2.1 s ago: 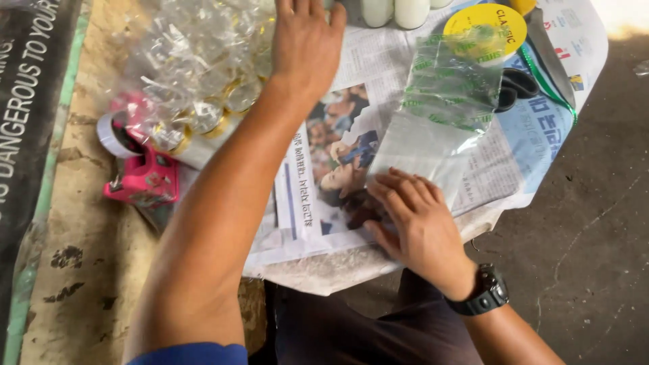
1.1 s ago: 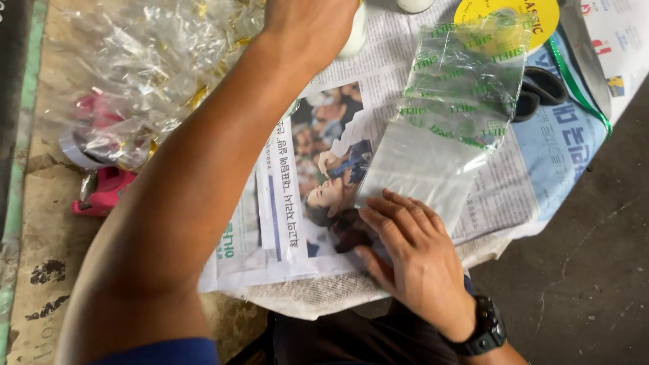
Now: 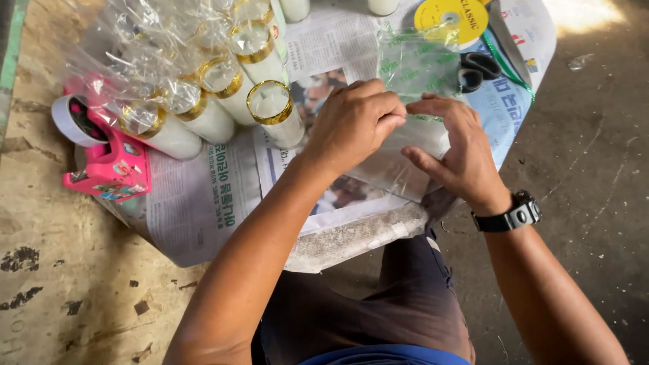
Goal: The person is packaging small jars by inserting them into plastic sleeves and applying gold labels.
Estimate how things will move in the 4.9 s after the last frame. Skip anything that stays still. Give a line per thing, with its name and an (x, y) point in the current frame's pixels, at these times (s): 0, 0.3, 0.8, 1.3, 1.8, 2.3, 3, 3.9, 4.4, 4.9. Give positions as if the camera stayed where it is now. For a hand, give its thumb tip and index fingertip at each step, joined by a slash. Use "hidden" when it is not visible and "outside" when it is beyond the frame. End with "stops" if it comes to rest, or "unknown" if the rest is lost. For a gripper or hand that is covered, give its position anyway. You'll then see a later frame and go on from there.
white glass candle jar with gold rim: (277, 116) (277, 116) (277, 116) (277, 116) (277, 116) (277, 116) (246, 155) (336, 268) (331, 249) (343, 212)
clear plastic sleeve: (406, 152) (394, 160) (289, 75) (345, 227) (367, 226) (393, 218) (376, 208) (355, 206) (348, 210) (347, 193)
left hand: (401, 120)/(391, 122) (397, 152)/(375, 149) (223, 118)/(231, 123) (326, 198)/(316, 198) (365, 211)/(348, 203) (358, 221)/(360, 221) (262, 171)/(225, 147) (308, 268)/(340, 237) (306, 246)/(326, 234) (321, 217)/(333, 212)
right hand: (400, 150)/(414, 112) (392, 145)/(391, 124) (399, 123)/(388, 111) (373, 228)/(371, 197) (378, 242)/(378, 196) (441, 196)/(428, 192) (398, 191)/(405, 200) (374, 214)/(378, 210) (367, 225)/(371, 225) (366, 171)/(359, 173)

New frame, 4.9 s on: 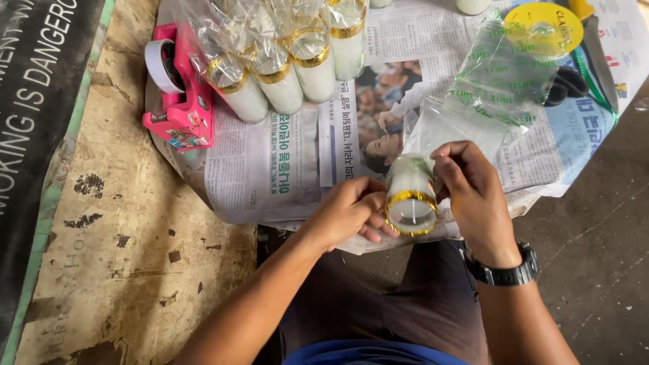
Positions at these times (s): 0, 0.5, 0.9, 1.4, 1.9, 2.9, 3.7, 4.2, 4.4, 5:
white glass candle jar with gold rim: (411, 195) (408, 136) (398, 172) (423, 150) (383, 163) (356, 161) (347, 157) (348, 158) (347, 157) (352, 155)
clear plastic sleeve: (416, 177) (421, 132) (445, 122) (444, 117) (421, 147) (379, 161) (367, 157) stops
left hand: (385, 196)/(393, 195) (385, 119)/(385, 133) (427, 66)/(427, 83) (375, 176)/(346, 148) (378, 199)/(371, 139) (319, 148)/(312, 150) (327, 150)/(318, 139) (334, 153)/(326, 140) (330, 140)/(322, 143) (341, 147)/(339, 143)
right hand: (443, 158)/(435, 159) (475, 110)/(461, 111) (439, 180)/(453, 81) (429, 136)/(414, 120) (423, 148)/(419, 126) (395, 153)/(395, 141) (401, 131)/(407, 135) (388, 139)/(390, 139) (383, 139)/(389, 137) (389, 138)/(395, 138)

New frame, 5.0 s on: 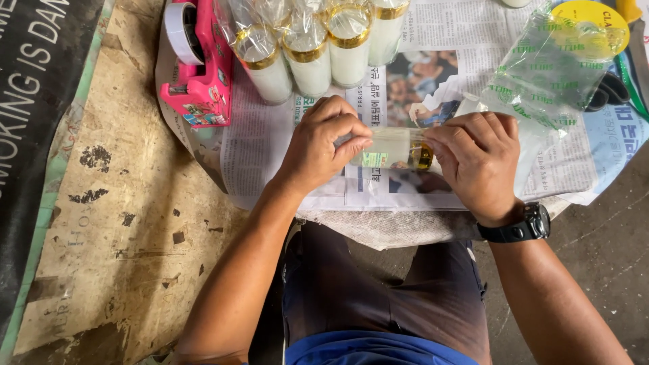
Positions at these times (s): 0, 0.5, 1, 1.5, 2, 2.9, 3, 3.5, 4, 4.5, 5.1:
white glass candle jar with gold rim: (391, 149) (397, 154) (397, 154) (396, 156) (398, 165) (397, 173) (396, 174) (388, 169) stops
clear plastic sleeve: (402, 149) (408, 154) (407, 154) (406, 156) (406, 167) (404, 174) (403, 175) (394, 170) (393, 169) (393, 166) (395, 172)
left hand: (371, 138)/(369, 134) (377, 159)/(371, 151) (373, 155)/(372, 150) (375, 156)/(371, 156) (374, 176)/(356, 175) (364, 175)/(349, 172) (363, 173)/(346, 170) (195, 117)/(190, 119) (160, 59)/(177, 70) (158, 88)/(174, 86) (155, 119)/(161, 115)
right hand: (427, 133)/(431, 133) (437, 155)/(436, 153) (425, 160)/(433, 144) (435, 159)/(434, 156) (437, 182)/(437, 182) (446, 180)/(435, 163) (447, 180)/(434, 164) (436, 178)/(431, 160) stops

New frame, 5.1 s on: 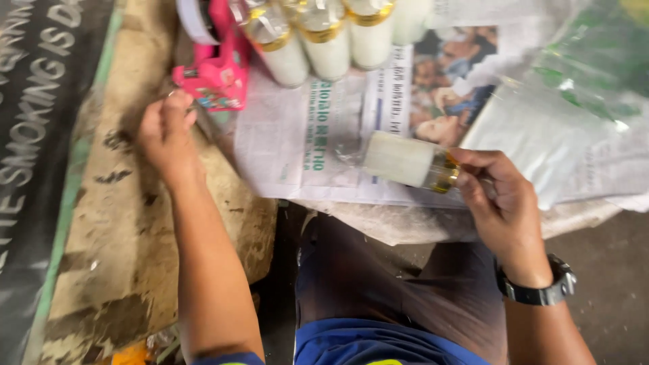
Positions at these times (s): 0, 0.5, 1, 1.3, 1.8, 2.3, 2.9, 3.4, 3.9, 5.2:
white glass candle jar with gold rim: (410, 162) (415, 155) (423, 152) (422, 153) (419, 153) (426, 159) (418, 155) (420, 154) (413, 162) (412, 161)
clear plastic sleeve: (416, 164) (423, 157) (431, 154) (431, 155) (428, 157) (436, 162) (425, 157) (428, 157) (418, 163) (417, 162)
left hand: (172, 100)/(179, 96) (426, 188)/(447, 193) (444, 168)/(459, 168) (446, 164)/(459, 156) (439, 183)/(435, 125) (460, 137)/(446, 142) (458, 205)/(456, 153) (473, 196)/(456, 130) (182, 63)/(165, 57) (195, 88)/(203, 90)
right hand: (464, 174)/(456, 156) (468, 164)/(460, 148) (467, 167)/(464, 152) (465, 171)/(463, 155) (466, 170)/(461, 151) (467, 172)/(460, 150) (462, 171)/(457, 140) (462, 174)/(455, 138) (462, 180)/(452, 144) (460, 178)/(451, 143)

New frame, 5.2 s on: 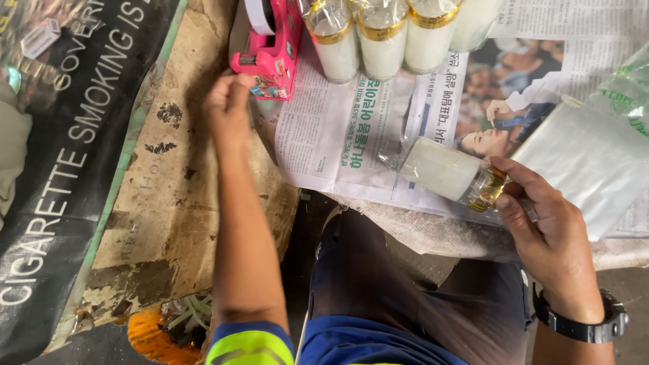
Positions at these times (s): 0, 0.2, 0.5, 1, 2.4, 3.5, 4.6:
white glass candle jar with gold rim: (452, 174) (453, 175) (457, 174) (451, 175) (457, 174) (447, 181) (497, 154)
clear plastic sleeve: (457, 176) (459, 177) (462, 176) (457, 178) (464, 176) (453, 183) (503, 167)
left hand: (244, 78)/(250, 81) (216, 98)/(229, 92) (389, 166)/(417, 174) (406, 144)/(431, 154) (443, 130)/(442, 118) (422, 196)/(429, 141) (490, 190)/(486, 117)
right hand: (502, 198)/(497, 162) (502, 199)/(499, 163) (504, 197)/(499, 163) (500, 199)/(492, 164) (504, 197)/(500, 160) (494, 204)/(493, 168) outside/(584, 353)

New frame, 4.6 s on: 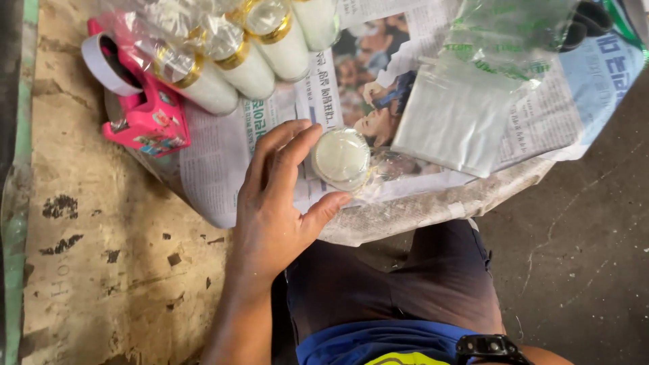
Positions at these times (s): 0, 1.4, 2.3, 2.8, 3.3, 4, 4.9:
white glass candle jar with gold rim: (342, 160) (336, 167) (325, 175) (327, 177) (327, 177) (330, 173) (317, 166)
clear plastic sleeve: (352, 169) (342, 179) (328, 185) (329, 190) (329, 190) (332, 184) (320, 173)
left hand: (352, 193)/(317, 132) (333, 166)/(317, 171) (284, 156)/(283, 152) (110, 106)/(136, 119) (78, 146)/(78, 121) (104, 175)/(117, 170) (273, 200)/(325, 193)
right hand: (440, 351)/(423, 339) (354, 152)/(345, 151) (338, 188)/(335, 171) (335, 187)/(333, 171) (337, 189)/(337, 172) (340, 183)/(342, 167) (327, 206)/(342, 166)

